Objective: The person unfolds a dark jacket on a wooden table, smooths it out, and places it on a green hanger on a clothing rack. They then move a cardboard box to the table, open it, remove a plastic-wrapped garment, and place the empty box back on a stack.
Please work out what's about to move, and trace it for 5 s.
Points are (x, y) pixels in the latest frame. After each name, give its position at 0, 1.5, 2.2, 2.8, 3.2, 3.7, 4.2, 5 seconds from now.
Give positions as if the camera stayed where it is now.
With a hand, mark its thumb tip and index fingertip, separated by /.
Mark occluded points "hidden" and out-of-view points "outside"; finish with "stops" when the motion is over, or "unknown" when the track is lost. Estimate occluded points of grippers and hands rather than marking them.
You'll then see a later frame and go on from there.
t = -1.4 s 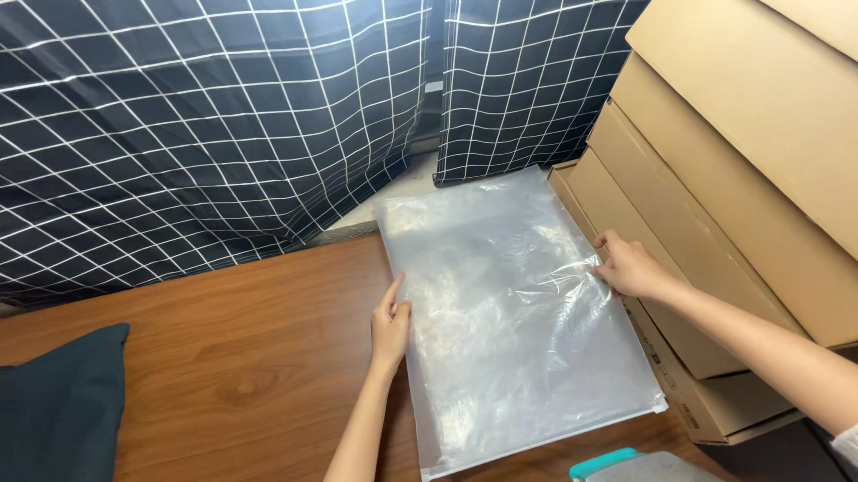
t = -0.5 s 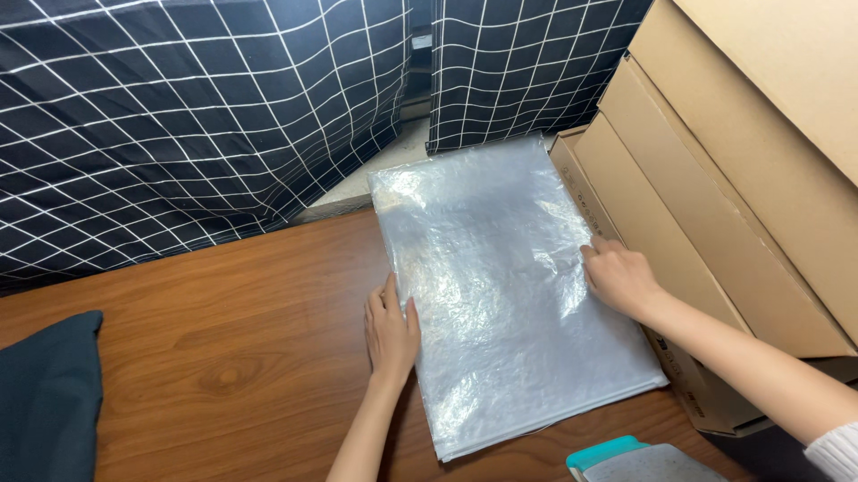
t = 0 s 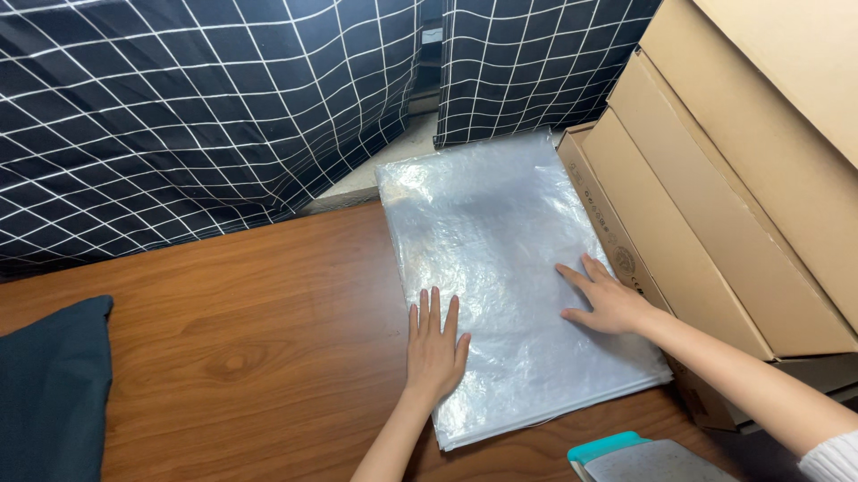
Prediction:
dark jacket with green shoulders: (54, 395) outside outside (122, 481) (130, 481) (160, 439) (177, 443) (156, 466)
left hand: (467, 332)/(454, 296) (87, 437)/(28, 422) (125, 460)/(130, 412) outside outside (166, 466)/(153, 429) (151, 470)/(137, 432) outside
right hand: (563, 313)/(559, 264) (316, 399)/(330, 401) outside outside outside (300, 394)/(274, 379) (305, 425)/(339, 410) (216, 465)/(247, 409)

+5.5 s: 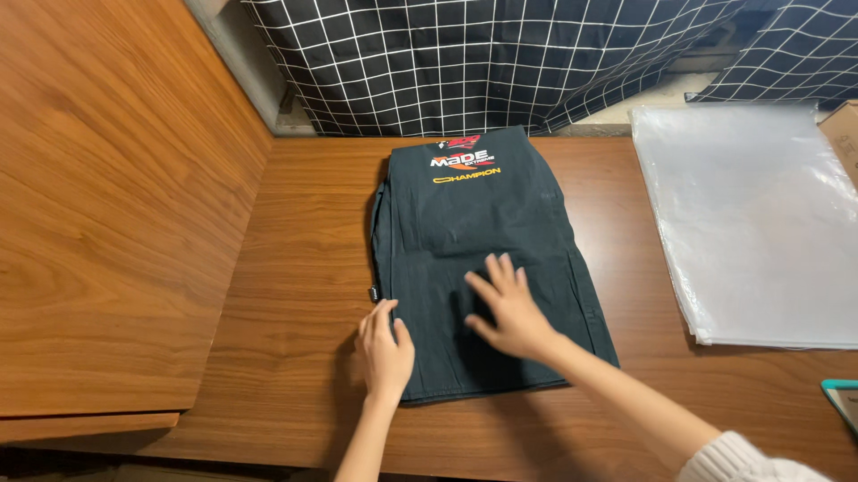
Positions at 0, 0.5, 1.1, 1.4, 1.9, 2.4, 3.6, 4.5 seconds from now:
dark jacket with green shoulders: (483, 268) (482, 265) (489, 265) (480, 264) (483, 258) (484, 256) (482, 253) (455, 238)
left hand: (395, 323)/(397, 301) (371, 317)/(374, 306) (386, 238)/(396, 251) (442, 238)/(427, 218) (465, 267)/(471, 254) (393, 225)/(379, 217) (448, 225)/(459, 206) (376, 232)/(365, 224)
right hand: (472, 322)/(470, 278) (420, 376)/(407, 341) (504, 339)/(479, 333) (501, 242)/(485, 231) (405, 216)/(428, 174) (454, 194)/(450, 191) (457, 185)/(477, 188) (567, 124)/(576, 131)

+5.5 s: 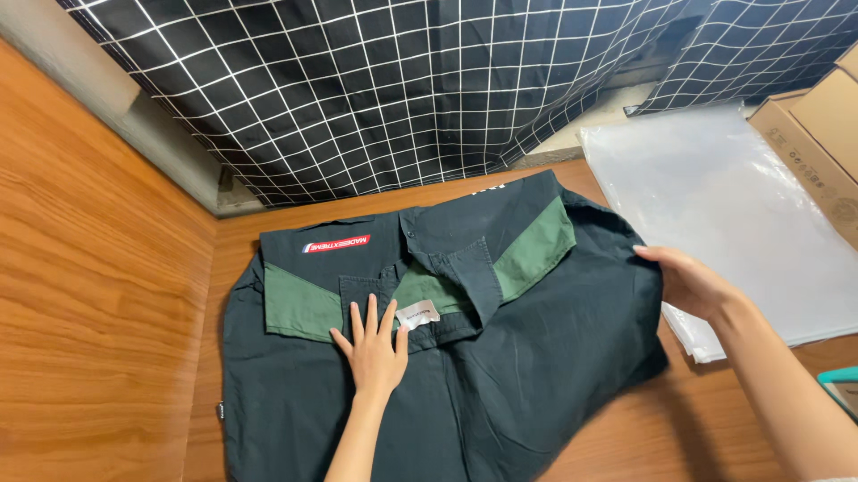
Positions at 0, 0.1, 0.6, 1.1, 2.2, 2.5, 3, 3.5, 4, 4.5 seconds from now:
dark jacket with green shoulders: (442, 335) (440, 340) (454, 355) (449, 368) (483, 469) (480, 468) outside (477, 463) outside outside
left hand: (403, 327)/(393, 302) (403, 328)/(393, 302) (402, 345)/(396, 317) (382, 362)/(356, 332) outside/(373, 447) outside outside (284, 469)/(277, 461) outside outside
right hand: (637, 252)/(624, 267) (642, 269)/(627, 278) (655, 359)/(684, 368) (570, 318)/(574, 287) (623, 423)/(639, 382) (641, 464)/(657, 419) outside/(673, 462) (637, 405)/(656, 393) (644, 462)/(646, 468) (637, 431)/(632, 433)

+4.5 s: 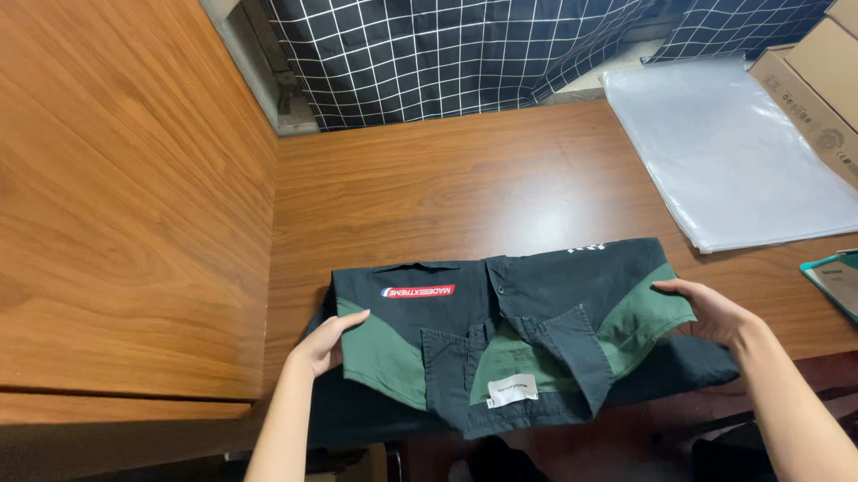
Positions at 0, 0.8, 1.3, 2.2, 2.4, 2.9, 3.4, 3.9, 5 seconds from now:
dark jacket with green shoulders: (507, 345) (500, 258) (497, 238) (487, 227) (488, 223) (484, 242) (491, 262) (503, 279) (503, 279)
left hand: (370, 313)/(379, 322) (397, 204)/(386, 198) (456, 209)/(451, 186) (429, 140)/(423, 149) (428, 130)/(426, 137) (466, 168)/(457, 143) (467, 176)/(457, 151) (500, 235)/(498, 204) (527, 223)/(524, 195)
right hand: (655, 286)/(649, 293) (608, 168)/(589, 166) (565, 162)/(558, 156) (525, 137)/(535, 144) (531, 120)/(532, 127) (481, 163)/(479, 139) (508, 161)/(504, 141) (565, 240)/(568, 209) (586, 268)/(575, 226)

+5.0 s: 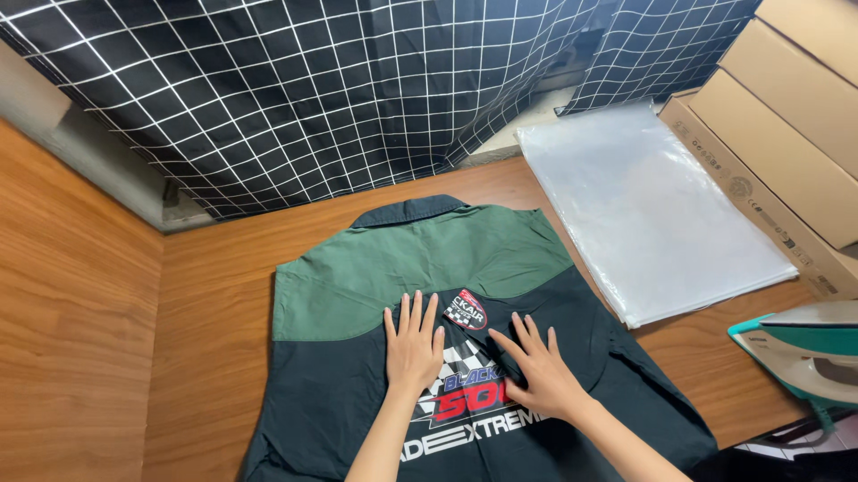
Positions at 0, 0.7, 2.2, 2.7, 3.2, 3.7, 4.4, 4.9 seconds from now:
left hand: (441, 328)/(435, 295) (444, 329)/(436, 298) (442, 335)/(440, 307) (430, 399)/(422, 365) (370, 388)/(364, 350) (176, 394)/(194, 347) (158, 363)/(139, 336) (404, 341)/(398, 310)
right hand: (508, 378)/(491, 331) (522, 343)/(518, 333) (530, 320)/(526, 291) (526, 321)/(525, 292) (524, 322)/(523, 293) (521, 322)/(520, 295) (520, 321)/(517, 294) (447, 327)/(443, 297)

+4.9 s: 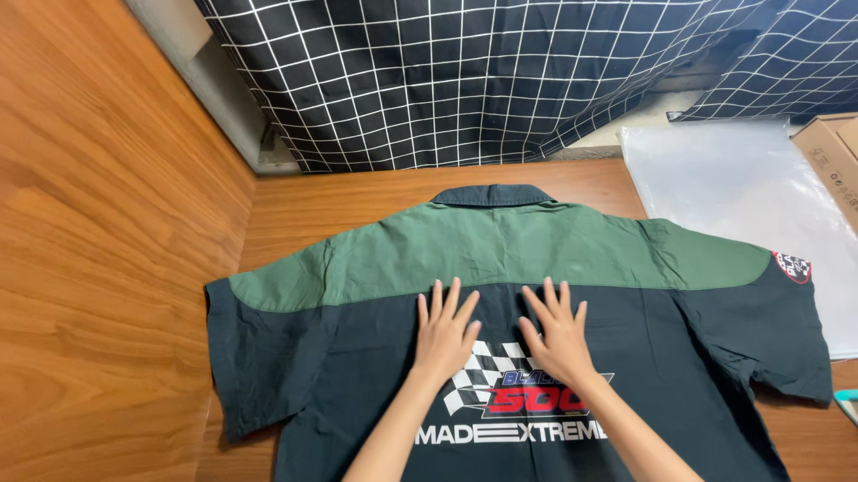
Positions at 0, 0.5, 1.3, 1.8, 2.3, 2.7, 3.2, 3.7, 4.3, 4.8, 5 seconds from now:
dark jacket with green shoulders: (499, 337) (499, 337) (499, 337) (499, 323) (495, 320) (497, 316) (499, 331) (510, 352) (569, 430) outside outside
left hand: (477, 324)/(476, 293) (485, 279)/(476, 249) (451, 225)/(448, 200) (446, 212)/(422, 182) (438, 212)/(429, 208) (423, 210)/(408, 205) (440, 238)/(437, 237) (496, 288)/(492, 275) (567, 435)/(602, 395) outside outside
right hand: (522, 321)/(522, 290) (508, 276)/(523, 244) (545, 210)/(565, 187) (566, 207)/(574, 206) (598, 199)/(602, 196) (631, 193)/(628, 196) (698, 254)/(688, 241) (719, 363)/(695, 317) outside unknown

